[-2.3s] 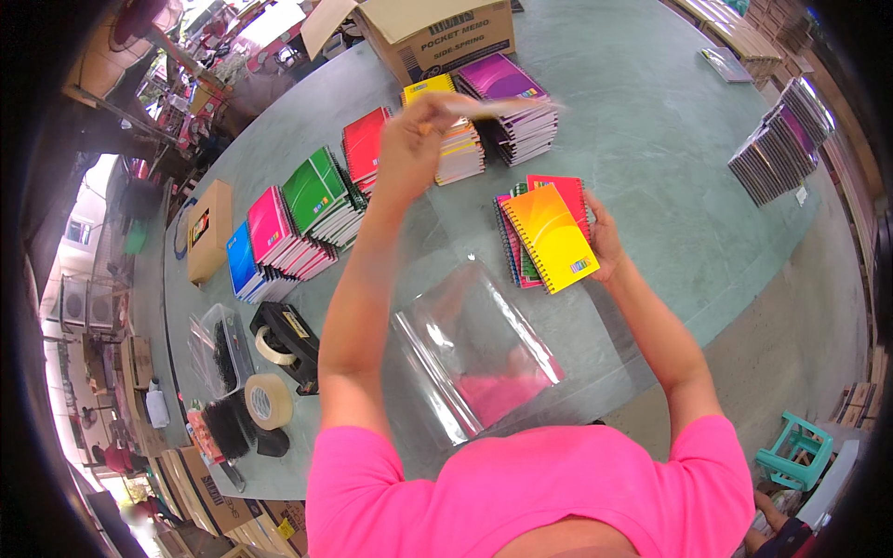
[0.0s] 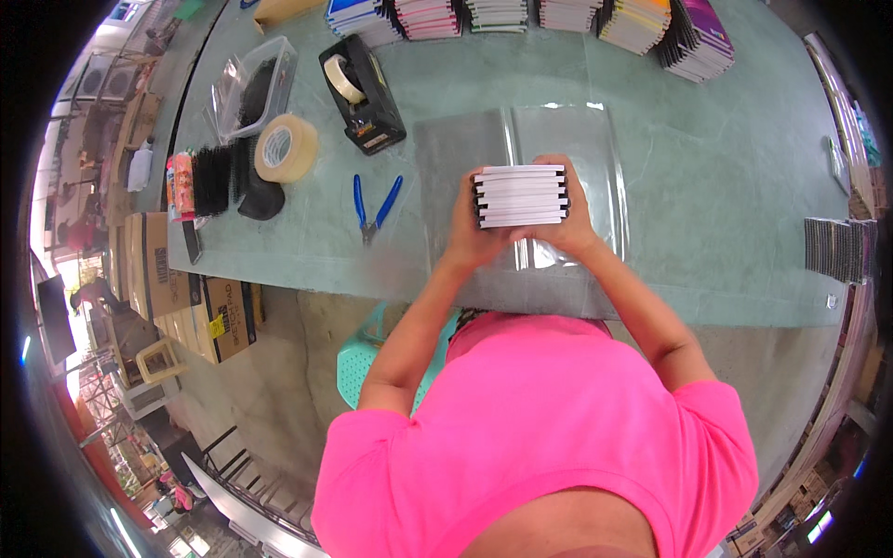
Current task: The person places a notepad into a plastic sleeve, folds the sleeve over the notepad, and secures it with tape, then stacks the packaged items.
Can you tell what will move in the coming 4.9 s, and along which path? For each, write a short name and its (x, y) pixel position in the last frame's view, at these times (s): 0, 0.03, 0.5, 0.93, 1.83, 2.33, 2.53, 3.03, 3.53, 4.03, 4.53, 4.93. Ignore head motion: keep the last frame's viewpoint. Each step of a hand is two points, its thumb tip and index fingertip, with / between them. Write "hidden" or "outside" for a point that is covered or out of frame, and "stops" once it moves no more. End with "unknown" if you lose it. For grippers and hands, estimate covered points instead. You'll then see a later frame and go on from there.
stack of assorted spiral notepads: (520, 195) (520, 199) (580, 206) (562, 212) (545, 176) stops
clear plastic sleeve: (561, 181) (561, 181) (561, 181) (561, 181) (561, 181) (561, 181) (561, 181) (570, 191) (570, 192) (583, 195) (573, 192) (552, 191)
left hand: (523, 226)/(490, 175) (521, 225)/(492, 178) (567, 236)/(558, 176) (548, 232)/(543, 182) (553, 203)/(538, 189) (540, 178)/(512, 190) (540, 179)/(525, 186) (619, 259)/(605, 254) (598, 255)/(594, 251) (599, 258)/(595, 254) (558, 144)/(534, 121) (555, 148)/(536, 123)
right hand: (507, 237)/(533, 167) (508, 236)/(533, 168) (566, 227)/(591, 182) (549, 235)/(579, 181) (542, 171)/(562, 195) (542, 185)/(574, 192) (546, 179)/(576, 195) (622, 208)/(622, 190) (663, 459)/(622, 464) (667, 223)/(645, 250) (595, 204)/(602, 215) (548, 213)/(558, 212)

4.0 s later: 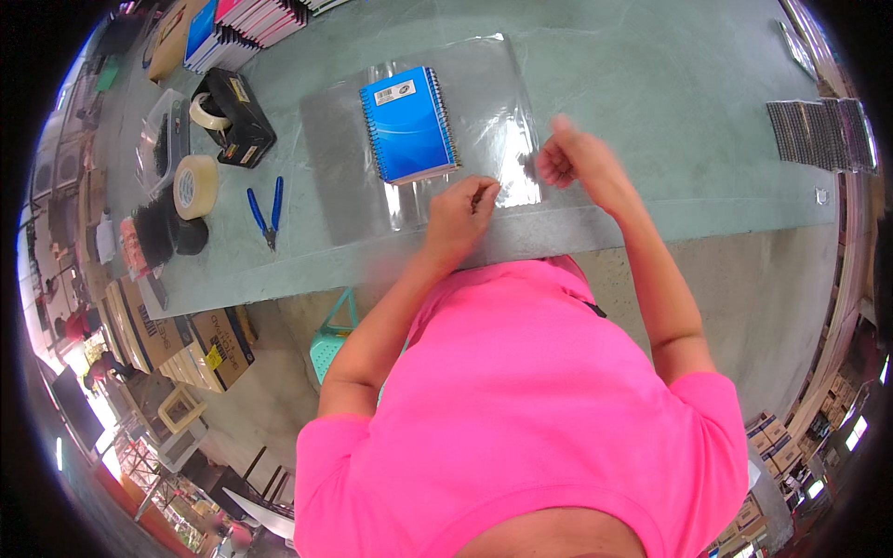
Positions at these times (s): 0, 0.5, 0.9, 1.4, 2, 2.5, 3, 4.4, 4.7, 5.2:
clear plastic sleeve: (458, 130) (438, 131) (424, 139) (400, 144) (397, 151) (399, 149) (398, 146) (416, 140) (417, 145) (422, 136)
left hand: (490, 192)/(487, 188) (396, 89)/(373, 77) (402, 94)/(383, 77) (423, 47)/(426, 29) (375, 85)/(374, 75) (359, 126)/(358, 125) (360, 130)/(358, 152) (422, 138)/(412, 142) (422, 139)/(409, 143) (442, 147)/(425, 148)
right hand: (538, 127)/(535, 167) (455, 135)/(471, 145) (416, 162)/(428, 157) (424, 180)/(415, 160) (432, 160)/(407, 121) (432, 159)/(399, 108) (430, 163)/(396, 103) (419, 161)/(387, 100) (361, 108)/(333, 67) (453, 134)/(409, 117)

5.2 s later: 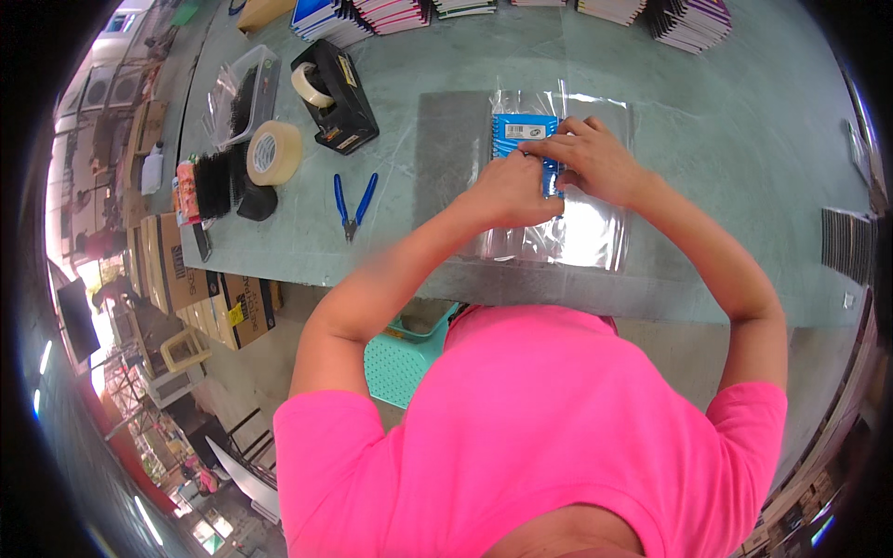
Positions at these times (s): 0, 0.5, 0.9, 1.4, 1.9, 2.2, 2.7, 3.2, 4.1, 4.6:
stack of assorted spiral notepads: (527, 160) (540, 162) (541, 159) (530, 171) (523, 159) (548, 145) (536, 141) (529, 145) stops
clear plastic sleeve: (527, 173) (539, 166) (537, 169) (528, 175) (522, 163) (541, 147) (536, 146) (529, 145) stops
left hand: (551, 195)/(532, 189) (327, 115)/(331, 121) (356, 142)/(358, 151) (558, 153)/(539, 141) (509, 179)/(495, 141) (531, 168)/(567, 115) (530, 184)/(504, 104) (502, 175)/(494, 118) (488, 137)/(506, 117) (512, 177)/(493, 105)
right hand: (563, 185)/(528, 158) (553, 169)/(552, 150) (557, 174)/(555, 110) (534, 178)/(552, 105) (559, 146)/(556, 140) (595, 167)/(635, 110) (524, 181)/(558, 105) (542, 192)/(586, 131) (543, 187)/(533, 160) (537, 172)/(538, 154)

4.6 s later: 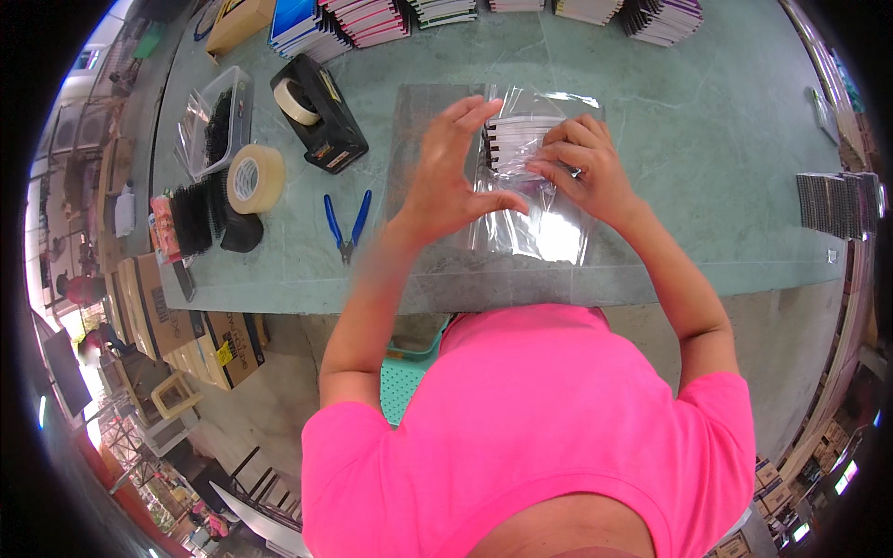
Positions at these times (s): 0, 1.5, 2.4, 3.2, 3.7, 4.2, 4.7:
left hand: (520, 182)/(498, 111) (494, 190)/(523, 160) (537, 159)/(511, 100) (515, 190)/(527, 168) (320, 135)/(319, 146) (328, 172)/(330, 183) (524, 163)/(519, 181)
right hand: (539, 175)/(539, 157) (554, 179)/(539, 151) (541, 170)/(543, 146) (537, 164)/(520, 139) (553, 168)/(526, 137) (544, 164)/(519, 138) (537, 177)/(517, 130)

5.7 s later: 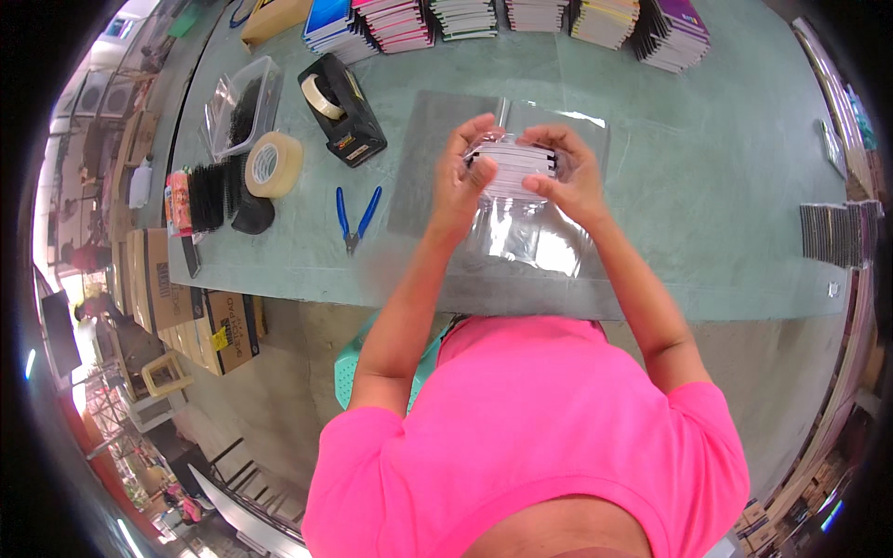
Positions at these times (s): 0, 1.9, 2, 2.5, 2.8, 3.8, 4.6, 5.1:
left hand: (501, 157)/(489, 124) (504, 162)/(509, 156) (492, 148)/(503, 134) (491, 183)/(475, 106) (507, 175)/(488, 118) (485, 198)/(493, 184) (342, 170)/(334, 181) (509, 181)/(497, 198)
right hand: (515, 176)/(521, 133) (536, 198)/(516, 177) (536, 198)/(517, 177) (527, 190)/(523, 177) (520, 167)/(530, 141) (522, 186)/(495, 158) (519, 186)/(493, 146) (533, 194)/(499, 138)

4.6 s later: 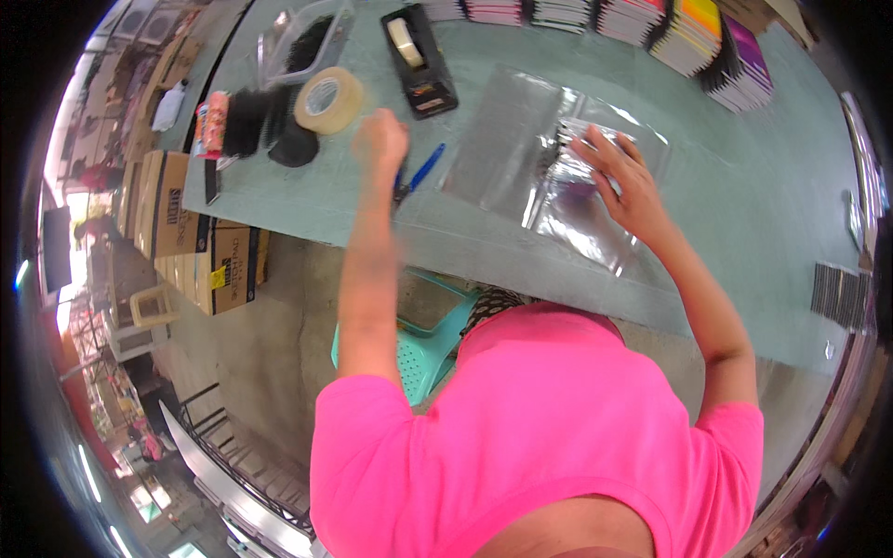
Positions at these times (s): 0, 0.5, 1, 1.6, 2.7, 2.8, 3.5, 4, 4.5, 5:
stack of assorted spiral notepads: (586, 153) (593, 156) (586, 152) (750, 246) hidden hidden hidden hidden hidden hidden
clear plastic sleeve: (586, 153) (593, 156) (586, 152) (750, 246) hidden hidden hidden hidden hidden hidden
clear plastic sleeve: hidden hidden hidden (600, 181) (605, 183) (562, 143) (559, 170) stops
stack of assorted spiral notepads: hidden hidden hidden hidden hidden hidden (561, 16) (555, 64) (573, 82) (582, 91)
left hand: (410, 118)/(398, 127) (586, 168)/(568, 181) (576, 176)/(560, 129) (682, 345)/(700, 331) (669, 185)/(672, 171) (600, 52)/(597, 46) outside (536, 33)/(531, 9) (569, 24)/(572, 11) (588, 18)/outside
right hand: (594, 175)/(586, 129) (603, 186)/(593, 124) (604, 143)/(605, 136) (735, 265)/(771, 251) (781, 190)/(801, 174) (750, 193)/(771, 177) (578, 12)/(569, 11) (566, 45)/(555, 48) (587, 64)/(572, 65) (599, 81)/(586, 83)

